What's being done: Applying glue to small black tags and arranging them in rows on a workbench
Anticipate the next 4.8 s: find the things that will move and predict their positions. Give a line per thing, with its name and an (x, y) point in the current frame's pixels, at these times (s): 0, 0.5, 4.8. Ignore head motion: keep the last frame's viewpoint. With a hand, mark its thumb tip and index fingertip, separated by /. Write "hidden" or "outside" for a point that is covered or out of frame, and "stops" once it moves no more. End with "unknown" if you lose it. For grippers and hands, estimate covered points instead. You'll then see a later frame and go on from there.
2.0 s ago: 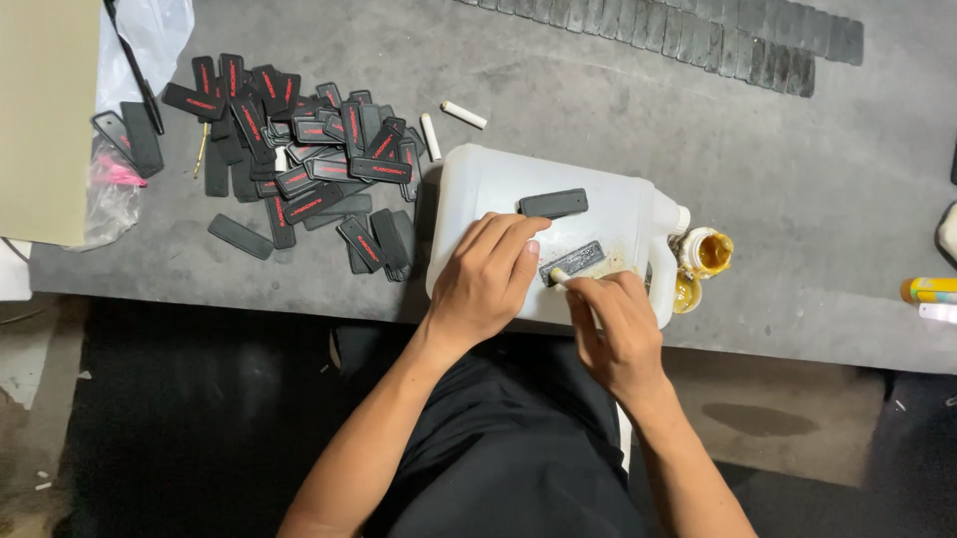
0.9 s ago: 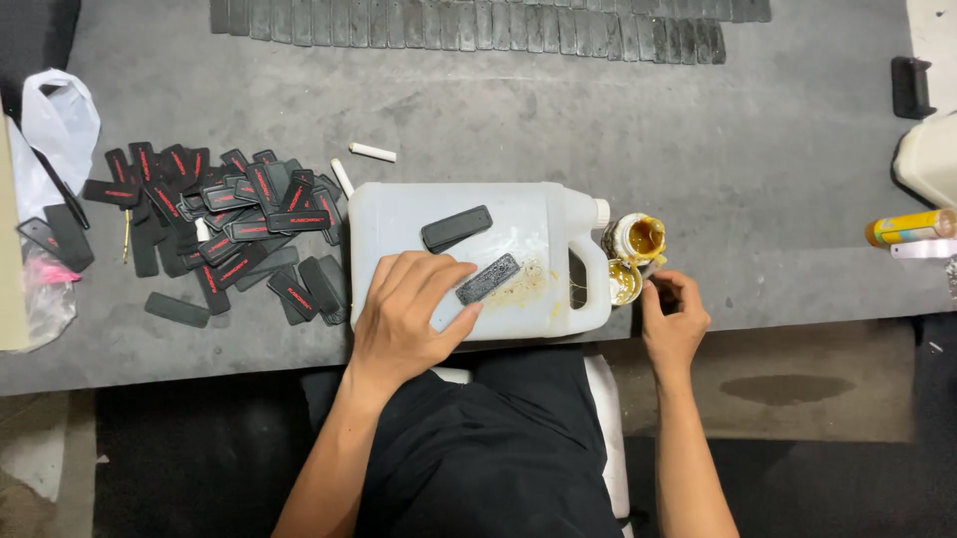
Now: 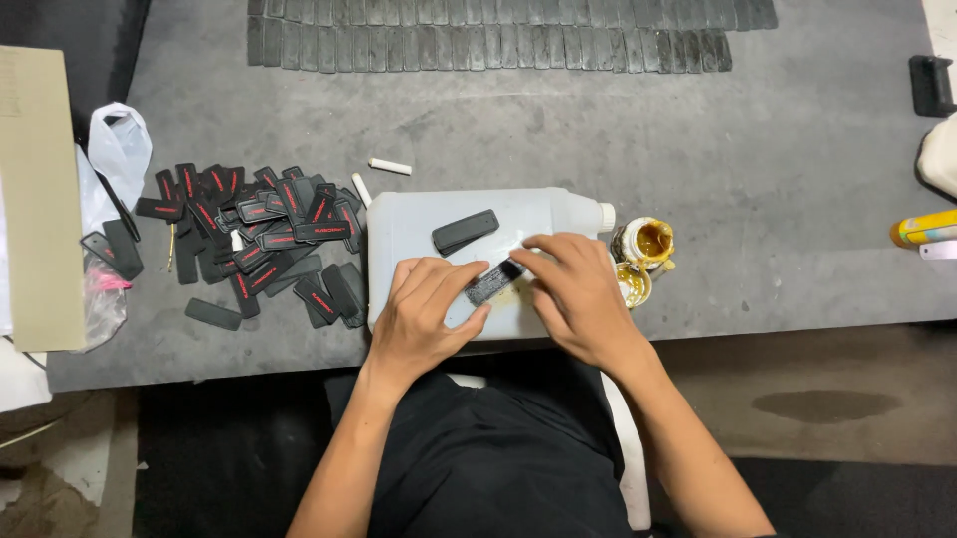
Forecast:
small black tag: (493, 281) (498, 291) (743, 55)
right hand: (536, 279)/(513, 255) (519, 289)/(522, 283) (742, 53)/(745, 61)

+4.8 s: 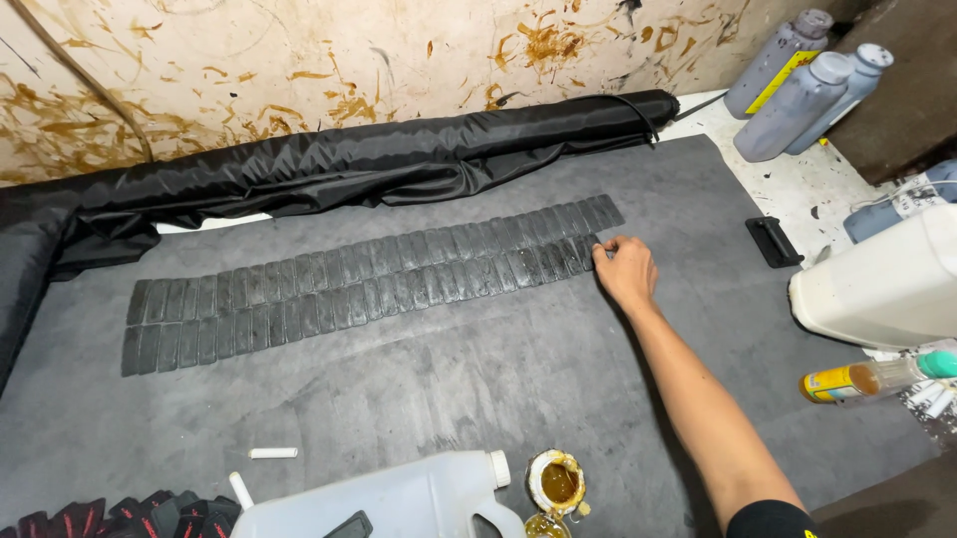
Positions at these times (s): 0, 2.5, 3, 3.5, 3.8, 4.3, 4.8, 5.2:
white glue applicator stick: (577, 513) (577, 513) (577, 513) (577, 513) (577, 513) (577, 513) (617, 505) (576, 496)
small black tag: (347, 529) (347, 529) (347, 529) (347, 529) (347, 529) (340, 520) outside outside
right hand: (602, 249)/(608, 251) (601, 252)/(598, 245) (602, 251)/(600, 242) (645, 291)/(646, 281) (669, 407)/(671, 403) outside/(603, 531) (611, 505)/(617, 498) (581, 491)/(580, 480)

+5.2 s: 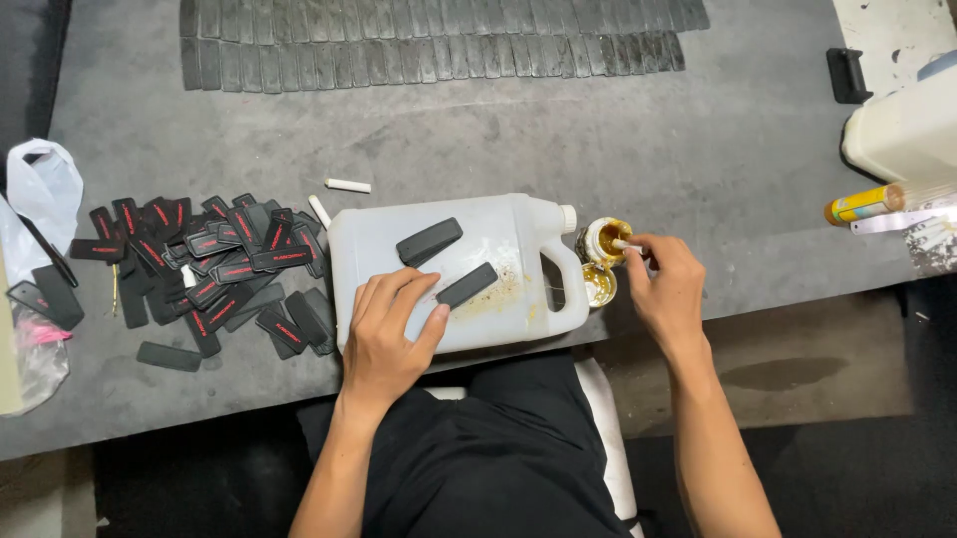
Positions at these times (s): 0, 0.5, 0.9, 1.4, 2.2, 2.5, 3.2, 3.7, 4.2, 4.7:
white glue applicator stick: (630, 247) (655, 238) (626, 255) (467, 293) (492, 266) (482, 259) (478, 280) (467, 286) (462, 291) (425, 313)
left hand: (444, 301)/(436, 278) (438, 302)/(434, 282) (430, 305)/(428, 286) (413, 299)/(418, 277) (394, 298)/(406, 274) (397, 299)/(406, 276) (400, 298)/(409, 275) (404, 298)/(411, 276) (399, 299)/(406, 275) (393, 298)/(400, 274)
right hand: (628, 251)/(631, 240) (671, 236)/(666, 236) (631, 265)/(645, 249) (475, 295)/(475, 286) (511, 261)/(509, 255) (501, 254)/(495, 249) (494, 283)/(485, 281) (482, 287)/(476, 285) (480, 293)/(474, 288) (441, 318)/(436, 316)

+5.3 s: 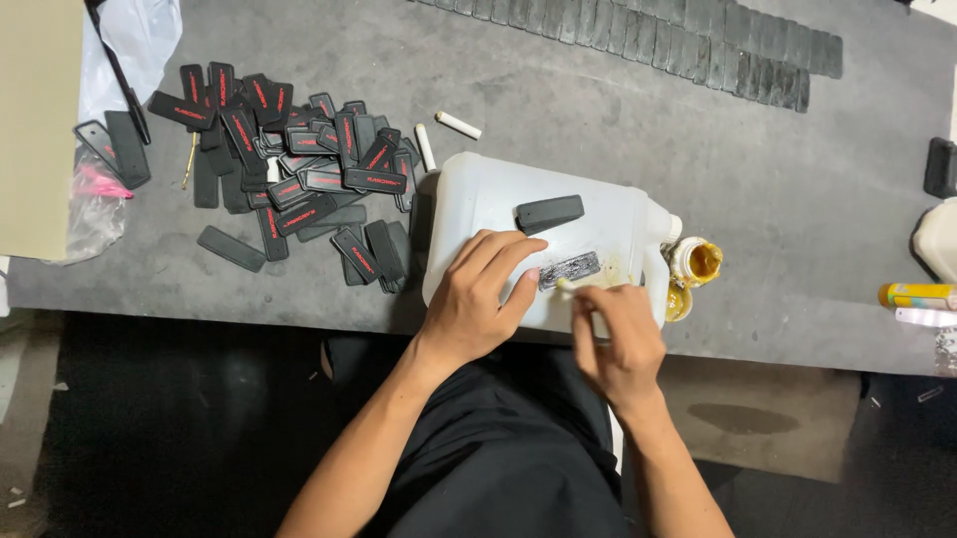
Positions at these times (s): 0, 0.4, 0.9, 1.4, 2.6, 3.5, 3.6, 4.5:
white glue applicator stick: (573, 290) (594, 284) (616, 279) (729, 299) hidden hidden hidden (741, 285)
small black tag: (568, 271) (568, 271) (568, 271) (568, 271) (574, 273) (577, 281) (581, 281) (812, 163)
left hand: (532, 266)/(547, 244) (533, 267)/(549, 246) (534, 267)/(548, 246) (539, 268)/(555, 247) (544, 283)/(568, 259) (544, 286)/(568, 263) (544, 285)/(567, 262) (555, 268)/(560, 254)
right hand: (579, 297)/(574, 296) (601, 288)/(596, 285) (620, 282)/(616, 280) (720, 307)/(741, 309) (630, 275)/(606, 258) (599, 293)/(605, 274) (600, 292)/(610, 276) (814, 179)/(817, 184)

